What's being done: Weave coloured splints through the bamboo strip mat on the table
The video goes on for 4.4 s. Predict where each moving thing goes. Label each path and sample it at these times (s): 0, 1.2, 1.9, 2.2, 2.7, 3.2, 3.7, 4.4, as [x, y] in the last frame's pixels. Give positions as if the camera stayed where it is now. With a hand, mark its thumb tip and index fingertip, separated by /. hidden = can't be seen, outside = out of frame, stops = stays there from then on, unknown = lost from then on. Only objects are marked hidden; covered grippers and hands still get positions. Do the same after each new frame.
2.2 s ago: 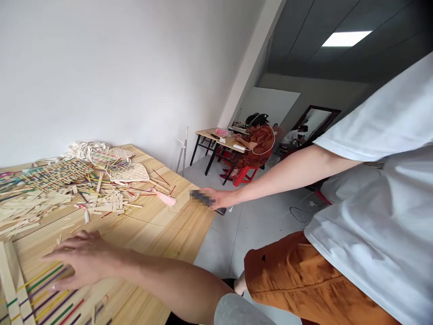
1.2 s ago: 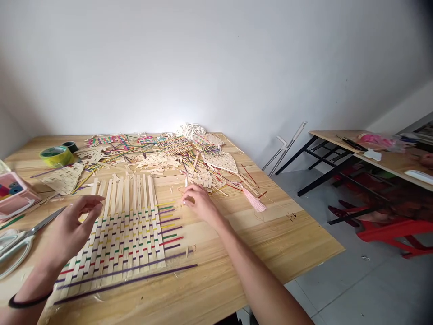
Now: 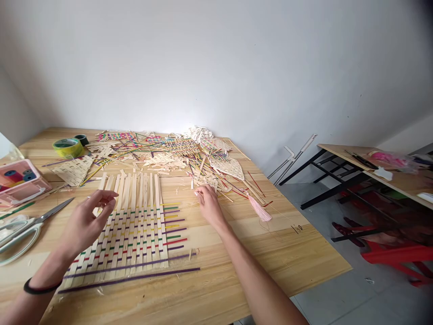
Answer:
thin pale bamboo sliver: [189, 189] [161, 216] [157, 229] [156, 232] [170, 242] [159, 223] [160, 226] [157, 233]
left hand: [118, 201]/[116, 200] [149, 222]/[151, 215] [150, 228]/[154, 234] [151, 228]/[152, 236] [150, 231]/[144, 244] [147, 225]/[146, 235] [150, 231]/[146, 238] [157, 233]/[163, 242]
right hand: [198, 193]/[194, 194] [163, 222]/[167, 214] [159, 231]/[157, 227] [157, 231]/[157, 235] [158, 233]/[162, 238] [166, 221]/[169, 222] [166, 223]/[170, 222] [155, 235]/[158, 235]

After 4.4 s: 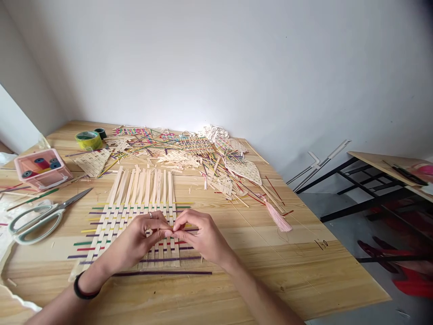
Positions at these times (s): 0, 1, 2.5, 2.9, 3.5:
left hand: [172, 231]/[177, 241] [172, 230]/[173, 229] unknown

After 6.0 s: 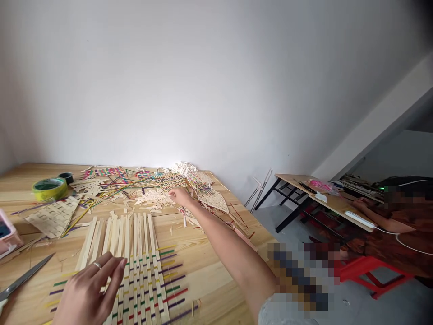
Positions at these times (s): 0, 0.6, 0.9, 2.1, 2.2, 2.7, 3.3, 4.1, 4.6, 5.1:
green splint: hidden hidden hidden [183, 209] [190, 215] [192, 225] [190, 231] [191, 233] [188, 231] [188, 230]
left hand: [124, 268]/[125, 265] [131, 265]/[128, 283] [127, 264]/[126, 281] [120, 254]/[120, 273] [121, 255]/[120, 272] [148, 280]/[156, 268] [152, 290]/[164, 263] [156, 215]/[157, 206] [149, 223]/[155, 213] [152, 223]/[156, 214]

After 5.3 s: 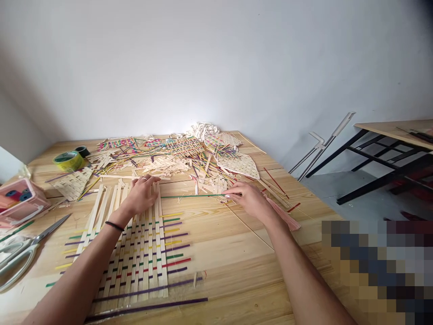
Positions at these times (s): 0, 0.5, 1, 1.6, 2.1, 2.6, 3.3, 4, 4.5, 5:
green splint: [199, 196] [199, 194] [199, 191] [198, 195] [197, 191] [197, 189] [197, 187] [198, 189] [198, 190] [197, 194]
right hand: [227, 195]/[221, 196] [227, 193]/[220, 193] [228, 192]/[221, 191] [224, 192]/[218, 192] [223, 189]/[215, 188] [224, 188]/[215, 186] [225, 186]/[217, 184] [224, 189]/[216, 188] [223, 192]/[213, 191] [221, 192]/[214, 192]

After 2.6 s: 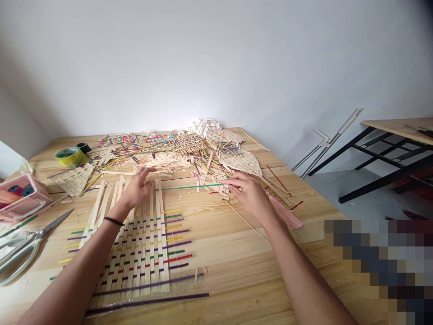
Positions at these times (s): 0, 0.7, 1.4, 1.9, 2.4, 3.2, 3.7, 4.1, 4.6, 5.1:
left hand: [152, 182]/[158, 173] [152, 184]/[156, 176] [155, 182]/[155, 175] [155, 183]/[157, 176] [156, 183]/[157, 176] [149, 190]/[159, 180] [149, 190]/[159, 180] [148, 191]/[159, 180] [147, 191]/[159, 180] [150, 184]/[157, 179]
right hand: [227, 185]/[217, 183] [227, 183]/[219, 181] [226, 186]/[218, 186] [225, 189]/[215, 188] [223, 189]/[215, 189] [220, 190]/[211, 190] [219, 190]/[211, 191] [224, 189]/[214, 190] [220, 189]/[211, 188] [220, 188]/[210, 187]

